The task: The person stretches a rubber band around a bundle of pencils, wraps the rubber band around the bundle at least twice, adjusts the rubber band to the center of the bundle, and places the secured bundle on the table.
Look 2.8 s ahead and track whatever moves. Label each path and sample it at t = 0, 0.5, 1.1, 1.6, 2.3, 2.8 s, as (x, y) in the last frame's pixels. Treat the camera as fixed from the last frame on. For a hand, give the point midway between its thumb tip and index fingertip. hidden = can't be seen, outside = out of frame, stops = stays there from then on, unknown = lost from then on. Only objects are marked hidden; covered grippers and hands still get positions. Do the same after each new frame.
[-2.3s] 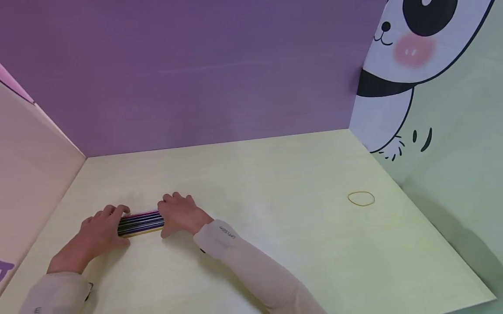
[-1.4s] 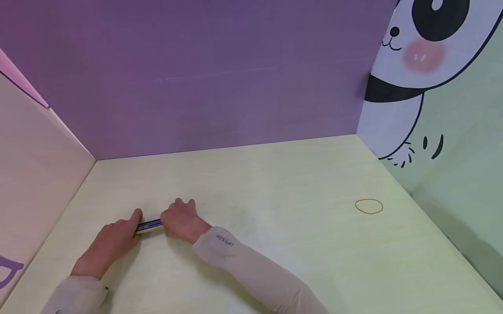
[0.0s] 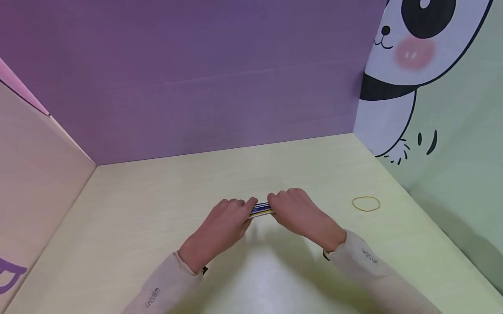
bundle of pencils: (261, 209) (263, 219) (223, 221) (229, 227) (240, 235) (255, 234)
yellow rubber band: (365, 203) (365, 203) hidden hidden (306, 201) hidden
left hand: (242, 212) (238, 222) (228, 228) (233, 232) (245, 240) (263, 243)
right hand: (270, 208) (275, 217) (312, 183) (343, 204) (296, 191) (248, 195)

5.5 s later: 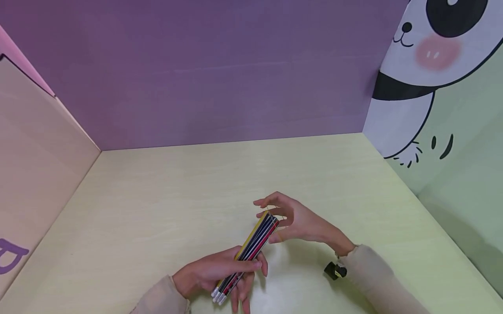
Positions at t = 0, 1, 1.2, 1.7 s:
bundle of pencils: (247, 256) (227, 231) (228, 231) (235, 238)
left hand: (255, 265) (238, 233) (237, 234) (245, 244)
right hand: (259, 221) (266, 218) (267, 212) (262, 235)

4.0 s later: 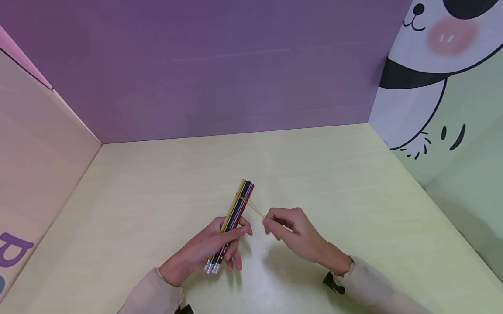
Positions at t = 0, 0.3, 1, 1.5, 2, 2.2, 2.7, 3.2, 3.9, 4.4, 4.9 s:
bundle of pencils: (231, 226) (231, 225) (253, 234) (251, 224) (247, 209) (245, 208) (243, 236) (248, 209) (249, 218) stops
yellow rubber band: (251, 205) (259, 207) (269, 223) (266, 209) (264, 197) (261, 194) (262, 214) (272, 202) (270, 216) (267, 218) (269, 213)
left hand: (241, 229) (242, 231) (244, 247) (238, 232) (236, 219) (236, 218) (250, 247) (222, 202) (215, 194) (210, 194) (211, 195)
right hand: (259, 223) (261, 209) (259, 223) (263, 213) (257, 205) (258, 204) (260, 204) (270, 201) (263, 212) (263, 214) (261, 216)

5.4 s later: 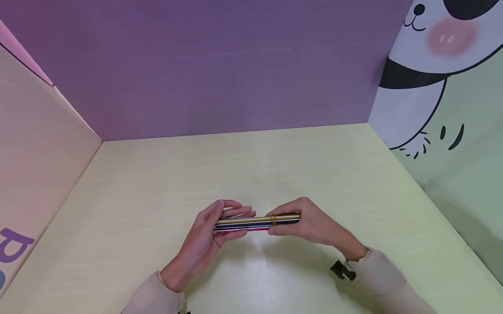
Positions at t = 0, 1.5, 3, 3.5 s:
yellow rubber band: (273, 222) (276, 227) (263, 226) (268, 220)
left hand: (225, 204) (232, 210) (230, 207) (236, 216)

